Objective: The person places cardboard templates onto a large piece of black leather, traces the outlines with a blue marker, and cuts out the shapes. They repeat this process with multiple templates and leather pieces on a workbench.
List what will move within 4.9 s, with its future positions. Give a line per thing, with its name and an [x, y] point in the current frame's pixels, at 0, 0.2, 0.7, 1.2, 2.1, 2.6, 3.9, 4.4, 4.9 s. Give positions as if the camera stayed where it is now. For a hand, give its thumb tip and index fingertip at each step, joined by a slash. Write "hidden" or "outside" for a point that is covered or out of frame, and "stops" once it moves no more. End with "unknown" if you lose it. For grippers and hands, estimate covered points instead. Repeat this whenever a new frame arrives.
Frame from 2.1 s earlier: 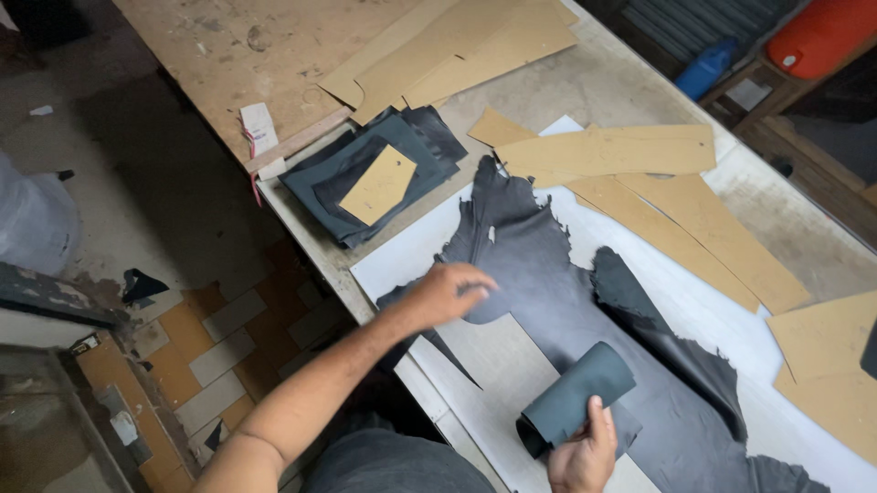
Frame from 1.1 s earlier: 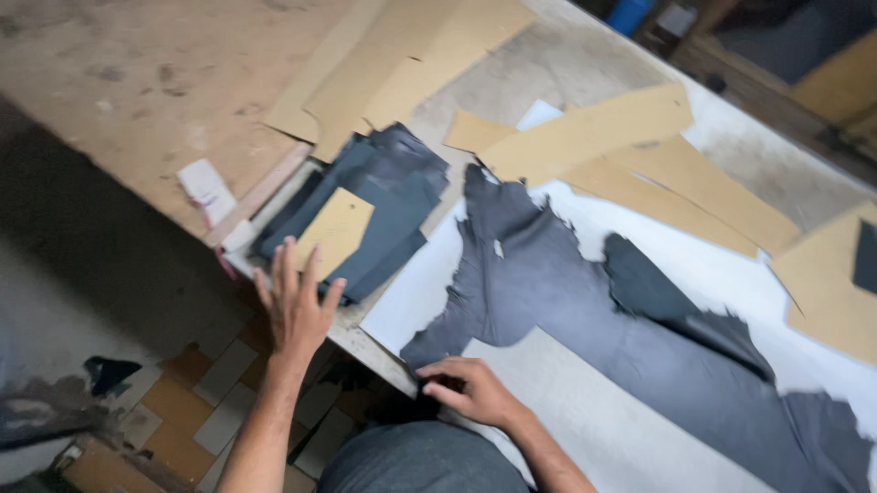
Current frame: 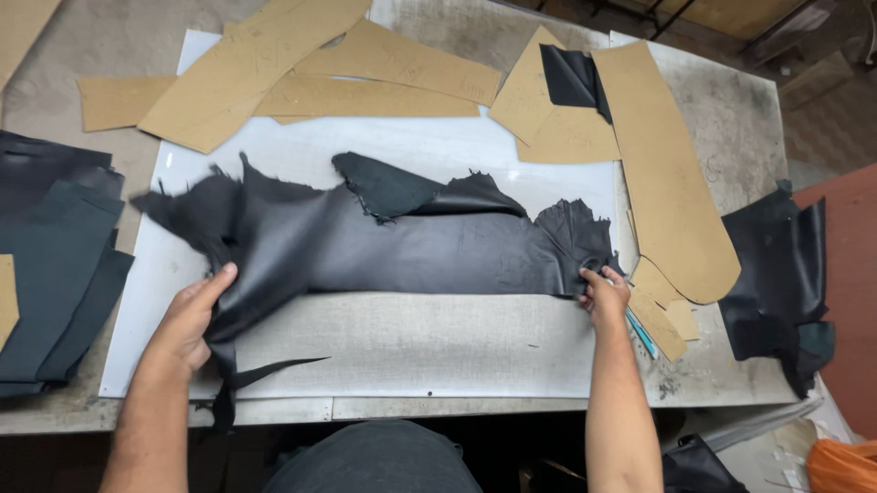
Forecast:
large black leather hide: [391, 244] [354, 319] [378, 136] [365, 250] [395, 270] [378, 267] [355, 277] [381, 276] [390, 279]
left hand: [226, 274]/[227, 279] [68, 298]/[103, 285] outside/[15, 63] [154, 288]/[121, 289] [152, 343]/[115, 347] [535, 345]/[510, 284] [575, 389]/[582, 328] [306, 284]/[260, 237] [293, 282]/[249, 242]
right hand: [585, 270]/[597, 264] [618, 302]/[607, 291] [700, 214]/[706, 205] [570, 311]/[576, 302] [580, 322]/[601, 302] [610, 319]/[642, 307] [614, 318]/[627, 309] [587, 319]/[598, 303] [636, 285]/[651, 280]

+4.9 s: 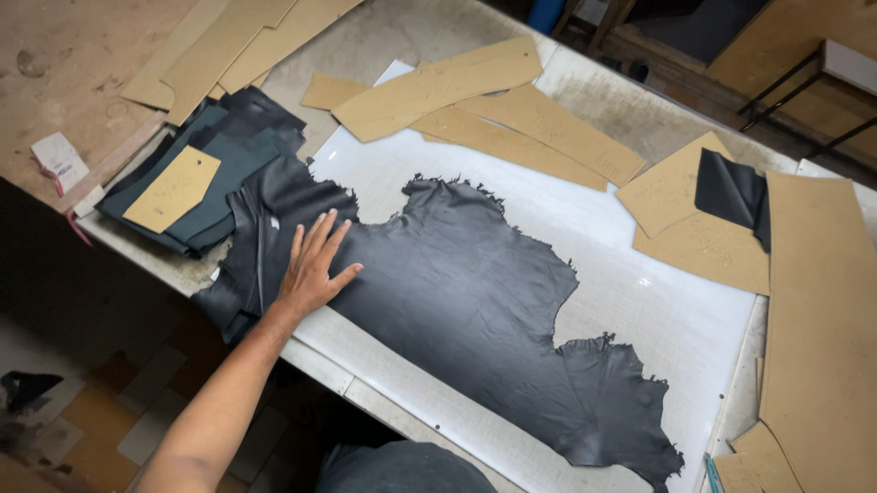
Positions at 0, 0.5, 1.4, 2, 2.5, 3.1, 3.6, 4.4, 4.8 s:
large black leather hide: [432, 294] [438, 286] [438, 286] [438, 286] [409, 288] [394, 286] [399, 318] stops
teal craft knife: [713, 474] [703, 486] outside [679, 488] [676, 491] outside outside outside outside
long cardboard template with curved notch: [555, 126] [555, 126] [555, 126] [555, 126] [555, 126] [555, 126] [555, 126] [536, 172] [475, 178]
left hand: [362, 265]/[347, 217] [419, 143]/[390, 100] [485, 317]/[505, 293] [334, 289]/[328, 248] [218, 326]/[194, 312] [201, 302]/[176, 271] [452, 183]/[454, 165] [479, 176]/[477, 161] [476, 163]/[473, 172]
right hand: [717, 454]/[744, 461] [735, 465]/[754, 462] outside [664, 482]/[683, 479] [660, 478]/[682, 479] [671, 473]/[693, 478] outside outside outside

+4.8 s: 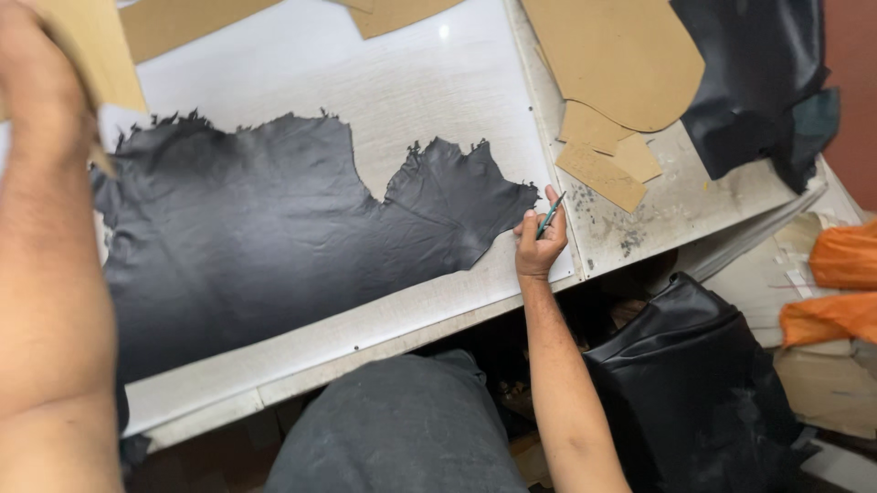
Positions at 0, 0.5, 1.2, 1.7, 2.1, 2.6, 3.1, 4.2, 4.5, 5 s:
teal craft knife: [550, 215] [449, 281] [492, 173] [462, 152] [469, 168] [473, 202] [470, 196] [489, 192] [491, 193] [336, 233]
long cardboard template with curved notch: [96, 55] [189, 439] [356, 303] [324, 301] [326, 301] [317, 307] [301, 311] [314, 314] [319, 309] [255, 368]
left hand: [61, 35]/[78, 51] [299, 321]/[323, 312] [315, 350]/[278, 311] [440, 252]/[431, 213] [441, 246]/[461, 214] [410, 230]/[421, 207] [224, 373]/[221, 364] [221, 376]/[190, 351] [225, 374]/[229, 358] [305, 357]/[265, 346]
right hand: [532, 209]/[548, 184] [436, 294]/[426, 274] [465, 193]/[468, 177] [446, 177]/[460, 154] [453, 169]/[464, 169] [453, 209]/[455, 193] [446, 201]/[447, 186] [465, 199]/[466, 187] [465, 199]/[466, 184] [337, 241]/[327, 225]

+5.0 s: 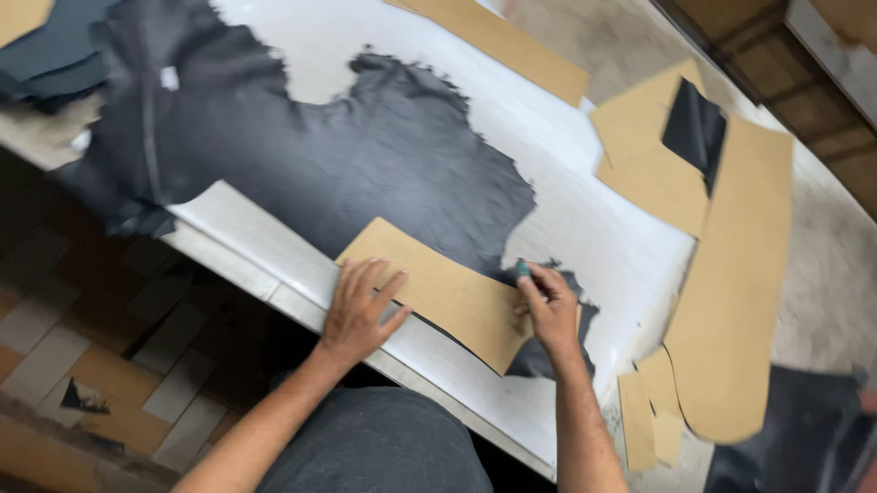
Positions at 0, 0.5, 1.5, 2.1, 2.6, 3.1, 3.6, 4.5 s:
teal craft knife: [523, 271] [397, 204] hidden hidden hidden [587, 394] [604, 342] [578, 362]
long cardboard template with curved notch: [449, 296] [428, 320] [471, 291] [522, 304] [500, 279] [517, 299] [553, 326] [562, 328]
left hand: [406, 309]/[400, 273] [420, 321]/[406, 285] [416, 314]/[400, 275] [431, 262]/[452, 256] [446, 247]/[486, 271] [480, 279]/[499, 284] [529, 300]/[586, 322] [520, 312]/[592, 332]
right hand: [521, 276]/[522, 259] [361, 260]/[342, 250] [539, 310]/[527, 289] [448, 320]/[448, 305] [406, 298]/[396, 273] [580, 402]/[590, 386] [600, 349]/[611, 334] [570, 359]/[586, 363]

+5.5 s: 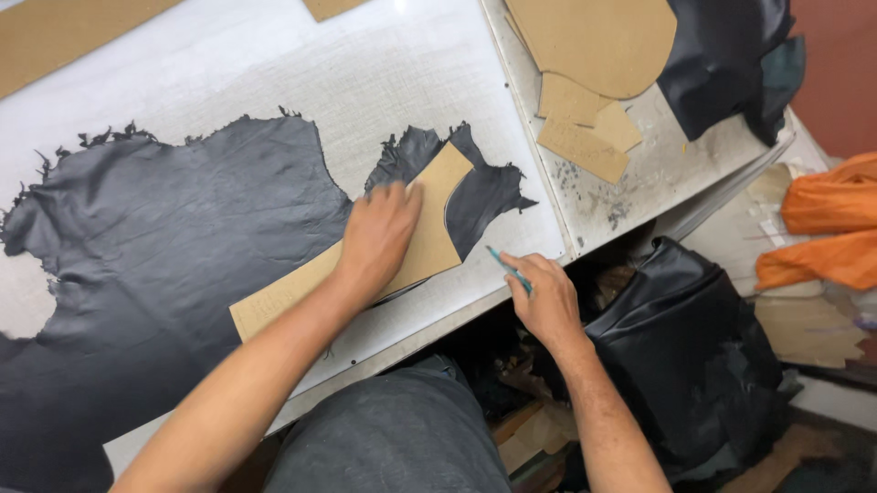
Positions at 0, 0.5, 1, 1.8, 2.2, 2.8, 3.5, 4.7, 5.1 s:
teal craft knife: [513, 271] [515, 185] [370, 241] [533, 215] [607, 219] [428, 182] [491, 187] [549, 191] [531, 205]
long cardboard template with curved notch: [370, 267] [307, 325] [169, 200] [169, 200] [169, 200] [169, 200] [169, 200] [319, 9] outside
long leather panel with curved notch: hidden [312, 344] [312, 344] [312, 344] [373, 338] [303, 347] [395, 256] [214, 58] outside
small ragged black leather offcut: [482, 192] [482, 192] [467, 203] [478, 241] hidden hidden hidden hidden hidden
left hand: [409, 230]/[414, 182] [344, 293]/[378, 258] [386, 190]/[368, 180] [484, 302]/[478, 282] [384, 311]/[344, 264] [302, 361]/[248, 335] [398, 305]/[383, 269] [189, 111]/[180, 107] [337, 244]/[277, 193]
right hand: [510, 281]/[504, 258] [515, 202]/[520, 178] [378, 244]/[362, 227] [506, 223]/[518, 200] [593, 233]/[577, 228] [414, 193]/[431, 191] [475, 200]/[480, 158] [535, 196]/[550, 177] [538, 194]/[555, 175]

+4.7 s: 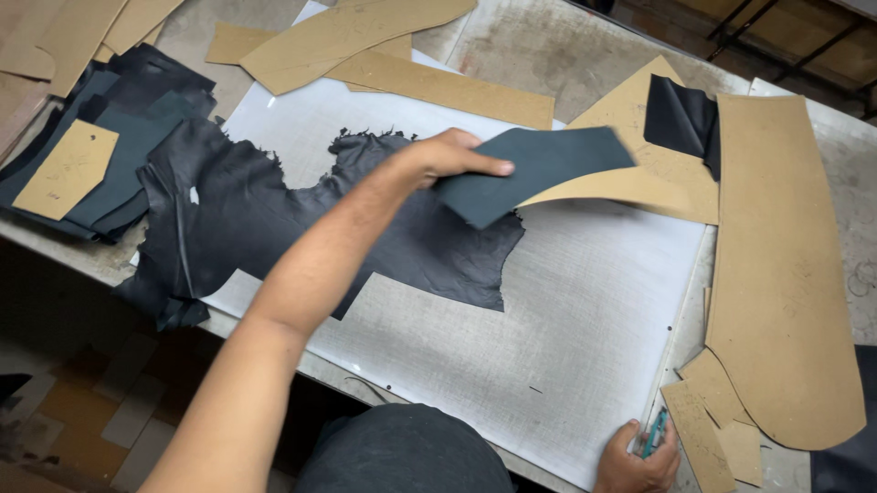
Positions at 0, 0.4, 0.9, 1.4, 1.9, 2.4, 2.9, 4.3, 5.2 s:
large black leather hide: [308, 226] [308, 226] [300, 210] [337, 237] [375, 254] [367, 264] [402, 271] [403, 263] [380, 353]
teal craft knife: [654, 433] [630, 424] [612, 420] stops
long cardboard template with curved notch: [603, 188] [653, 142] stops
long leather panel with curved notch: [528, 167] [599, 148] stops
left hand: [503, 171]/[493, 170] [480, 301]/[485, 243] [137, 264]/[105, 253] [194, 264]/[193, 269] [300, 246]/[308, 237] [491, 287]/[508, 244] [421, 356]/[449, 291] [223, 319]/[228, 324] [184, 328]/[174, 335]
right hand: [634, 431]/[661, 429] [640, 429]/[669, 425] [485, 255]/[515, 253] [548, 283]/[554, 296] [552, 335]/[577, 326] [573, 348]/[583, 340] [575, 343]/[587, 337] [570, 333]/[581, 324] [543, 423]/[574, 413]

